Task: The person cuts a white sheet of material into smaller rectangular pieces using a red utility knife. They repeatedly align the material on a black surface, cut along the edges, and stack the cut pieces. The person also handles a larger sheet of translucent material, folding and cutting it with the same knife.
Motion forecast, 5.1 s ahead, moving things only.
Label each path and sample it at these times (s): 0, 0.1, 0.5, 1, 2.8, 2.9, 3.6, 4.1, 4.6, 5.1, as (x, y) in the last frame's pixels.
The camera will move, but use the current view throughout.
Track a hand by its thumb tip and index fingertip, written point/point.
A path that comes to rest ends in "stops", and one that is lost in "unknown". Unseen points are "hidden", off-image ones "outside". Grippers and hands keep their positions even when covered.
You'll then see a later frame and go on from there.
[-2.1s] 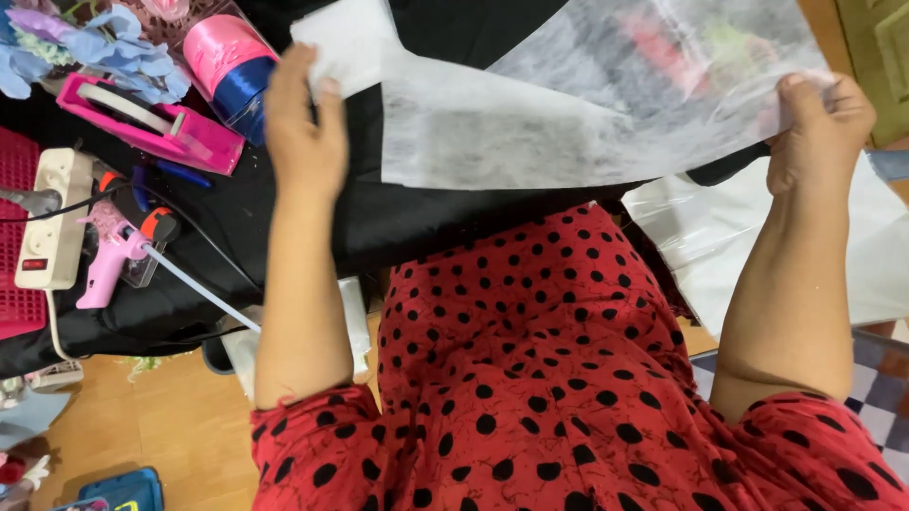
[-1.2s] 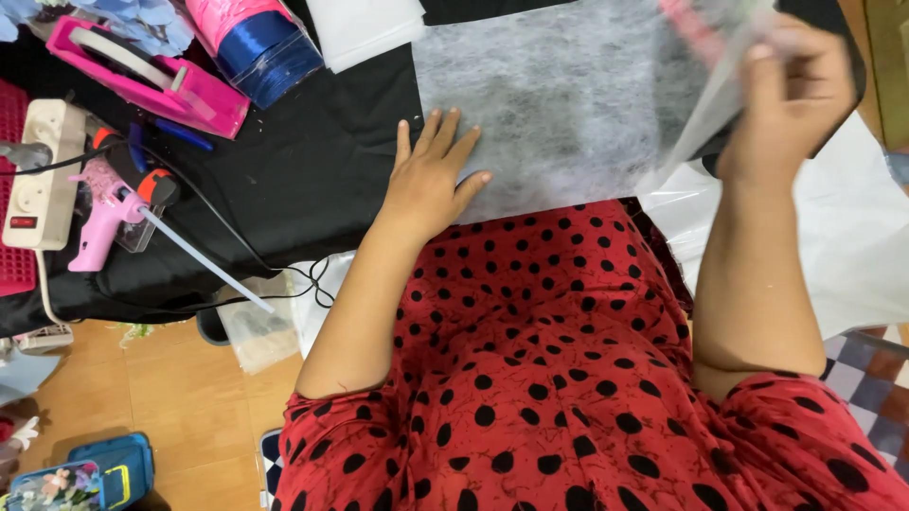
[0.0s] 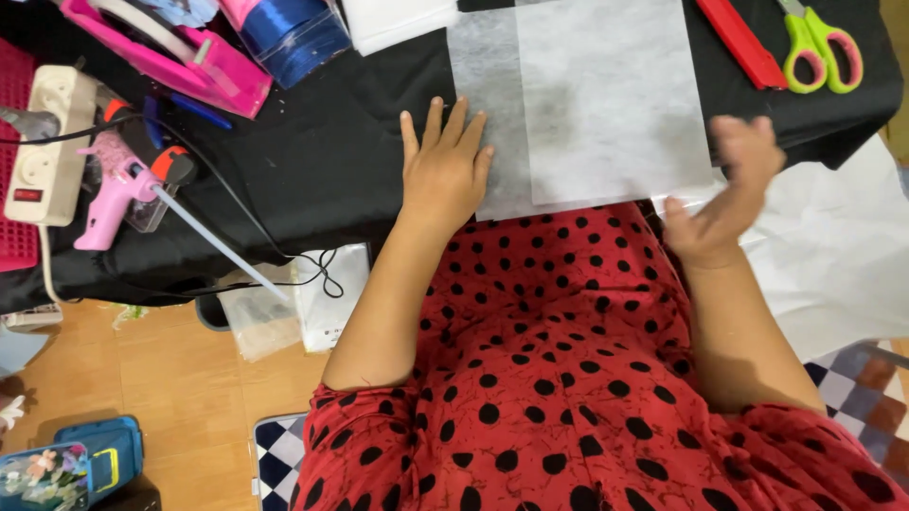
red utility knife: (739, 40) (739, 40) (739, 40) (739, 40) (739, 40) (728, 33) (771, 229) (696, 292) (683, 257) (693, 240)
left hand: (489, 149)/(481, 115) (495, 145)/(487, 112) (498, 124)/(485, 92) (486, 139)/(476, 107) (534, 91)/(517, 47) stops
right hand: (669, 199)/(717, 141) (703, 189)/(781, 128) (605, 183)/(630, 102) (529, 205)/(552, 136) (674, 73)/(683, 27) (712, 47)/(725, 29) (752, 254)/(758, 213) (687, 290)/(685, 289) (673, 258)/(667, 249) (684, 234)/(681, 236)

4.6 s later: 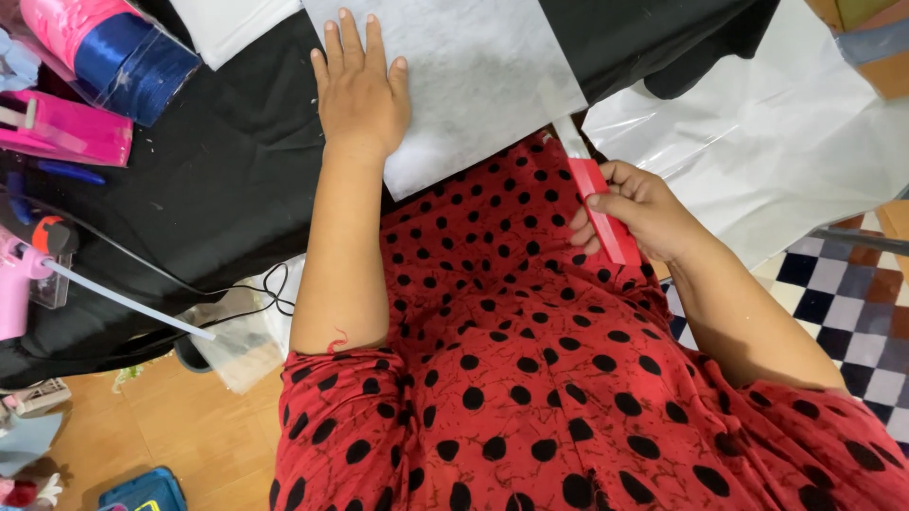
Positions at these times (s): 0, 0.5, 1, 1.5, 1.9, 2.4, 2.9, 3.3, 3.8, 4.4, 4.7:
red utility knife: (596, 196) (599, 178) (619, 172) (644, 186) (613, 170) (634, 157) (611, 136) (627, 144) (616, 112) (598, 105) (618, 96)
right hand: (588, 199)/(583, 191) (590, 173)/(590, 175) (612, 165)/(611, 168) (637, 182)/(633, 184) (603, 166)/(601, 172) (627, 153)/(625, 158) (600, 133)/(600, 138) (619, 138)/(619, 144) (605, 109)/(604, 113) (586, 102)/(589, 108) (607, 91)/(610, 99)

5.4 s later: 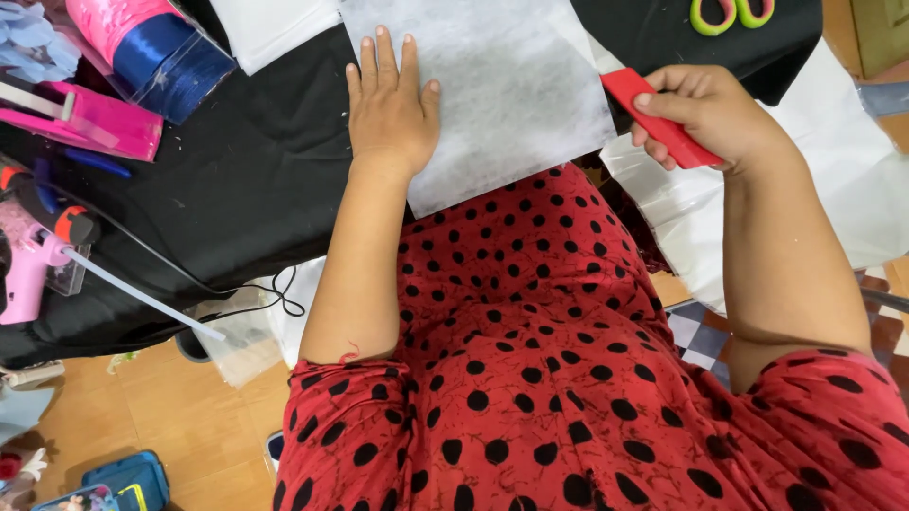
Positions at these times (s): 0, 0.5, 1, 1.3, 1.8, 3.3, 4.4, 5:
large translucent white sheet: (486, 94) (481, 91) (480, 89) (480, 87) (482, 85) (482, 85) (480, 76) (479, 74)
red utility knife: (645, 106) (651, 113) (655, 100) (641, 82) (633, 66) (627, 43) (604, 6) outside
right hand: (632, 101)/(636, 111) (640, 144)/(631, 114) (663, 133)/(659, 86) (654, 105)/(653, 69) (643, 84)/(643, 59) (637, 59)/(637, 38) (603, 23)/outside (602, 14)/outside

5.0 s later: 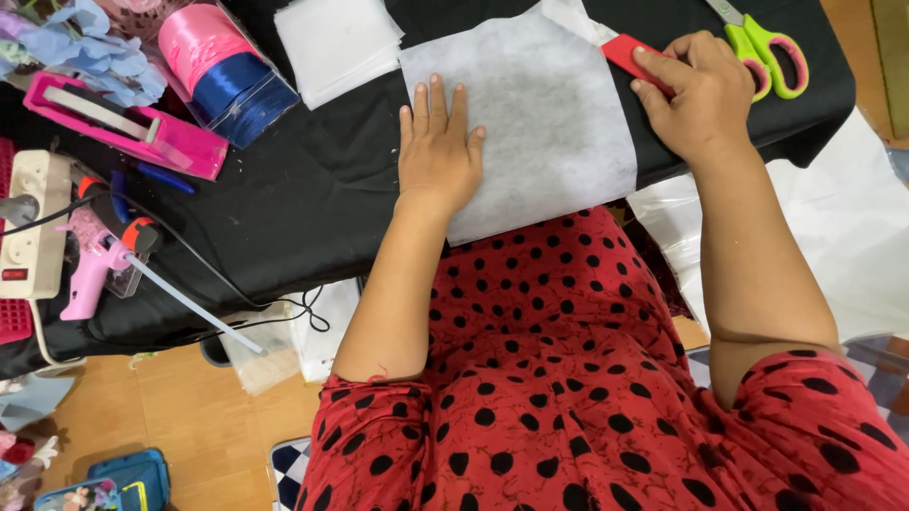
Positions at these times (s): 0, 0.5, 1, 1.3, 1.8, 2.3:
red utility knife: (635, 61) (667, 59) (655, 48) (704, 32) (677, 20) (699, 48)
left hand: (478, 126)/(458, 86) (477, 128)/(456, 87) (477, 127)/(456, 88) (477, 128)/(455, 88) (477, 126)/(456, 87) (448, 108)/(407, 61)
right hand: (640, 76)/(640, 54) (668, 77)/(671, 52) (658, 66)/(661, 40) (697, 53)/(707, 21) (664, 41)/(691, 13) (590, 130)/(585, 104)

